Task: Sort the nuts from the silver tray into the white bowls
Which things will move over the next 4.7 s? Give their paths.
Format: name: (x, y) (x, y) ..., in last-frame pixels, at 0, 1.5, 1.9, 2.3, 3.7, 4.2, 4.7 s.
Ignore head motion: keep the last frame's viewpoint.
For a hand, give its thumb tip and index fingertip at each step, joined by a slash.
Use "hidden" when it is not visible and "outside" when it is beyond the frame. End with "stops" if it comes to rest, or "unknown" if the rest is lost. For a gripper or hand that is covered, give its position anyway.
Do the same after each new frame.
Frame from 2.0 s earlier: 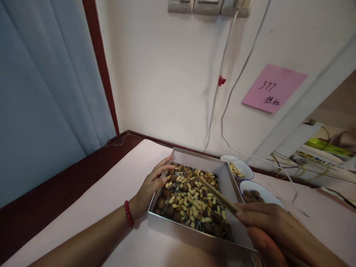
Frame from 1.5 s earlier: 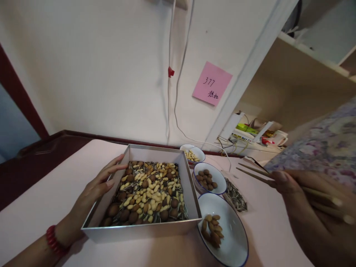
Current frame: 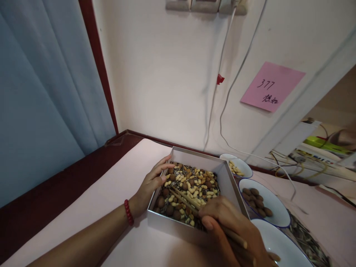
pair of wooden chopsticks: (203, 215) outside outside (225, 216) hidden hidden (193, 221)
right hand: (207, 219)/(201, 228) outside outside/(335, 216) (234, 218)/(227, 228) unknown

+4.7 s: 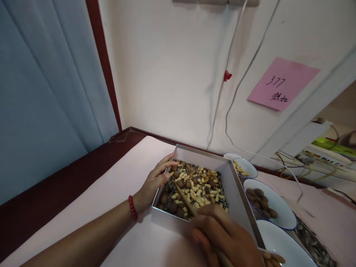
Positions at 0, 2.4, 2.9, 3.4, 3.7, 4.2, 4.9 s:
pair of wooden chopsticks: (197, 219) hidden hidden (281, 223) (264, 216) (253, 215) (251, 213)

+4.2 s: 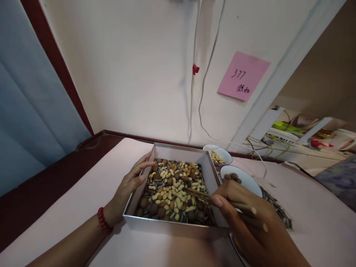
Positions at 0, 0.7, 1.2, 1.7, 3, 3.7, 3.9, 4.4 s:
pair of wooden chopsticks: (220, 204) (219, 203) (225, 201) (220, 199) hidden (246, 208) (188, 211) (188, 209)
right hand: (220, 197)/(224, 218) (215, 197)/(215, 213) (225, 195)/(224, 212) (223, 199)/(213, 203) unknown

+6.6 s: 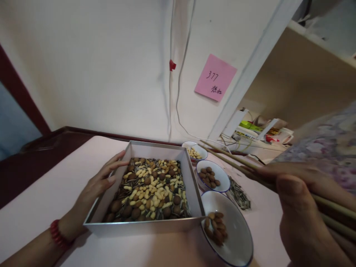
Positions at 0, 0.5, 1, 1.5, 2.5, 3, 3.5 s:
pair of wooden chopsticks: (267, 179) (158, 206) (149, 210) (153, 210) (152, 214) (205, 198) (279, 176)
left hand: (118, 174)/(127, 164) (117, 180)/(129, 168) (117, 180)/(129, 168) (117, 181)/(129, 169) (117, 182)/(128, 169) (118, 178)/(128, 167) (120, 176)/(129, 166)
right hand: (287, 178)/(272, 180) (158, 206)/(151, 216) (149, 213)/(141, 223) (154, 211)/(150, 223) (153, 215)/(146, 228) unknown

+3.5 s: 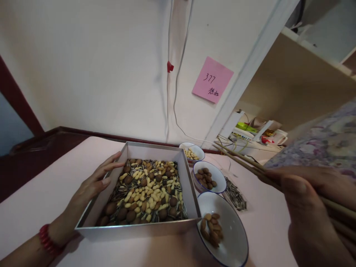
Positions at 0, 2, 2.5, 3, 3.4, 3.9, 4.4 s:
pair of wooden chopsticks: (273, 178) hidden (212, 195) (142, 226) (162, 208) (144, 220) (133, 216)

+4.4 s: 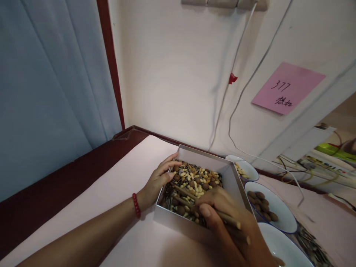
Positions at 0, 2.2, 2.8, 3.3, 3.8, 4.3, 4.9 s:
pair of wooden chopsticks: (206, 209) (222, 214) (209, 214) (212, 216) (209, 215) (210, 215) (206, 218)
right hand: (207, 207)/(200, 218) (221, 215)/(215, 224) (209, 212)/(202, 220) (215, 211)/(208, 224) (209, 213)/(203, 225) (211, 213)/(205, 224) (206, 215)/(201, 225)

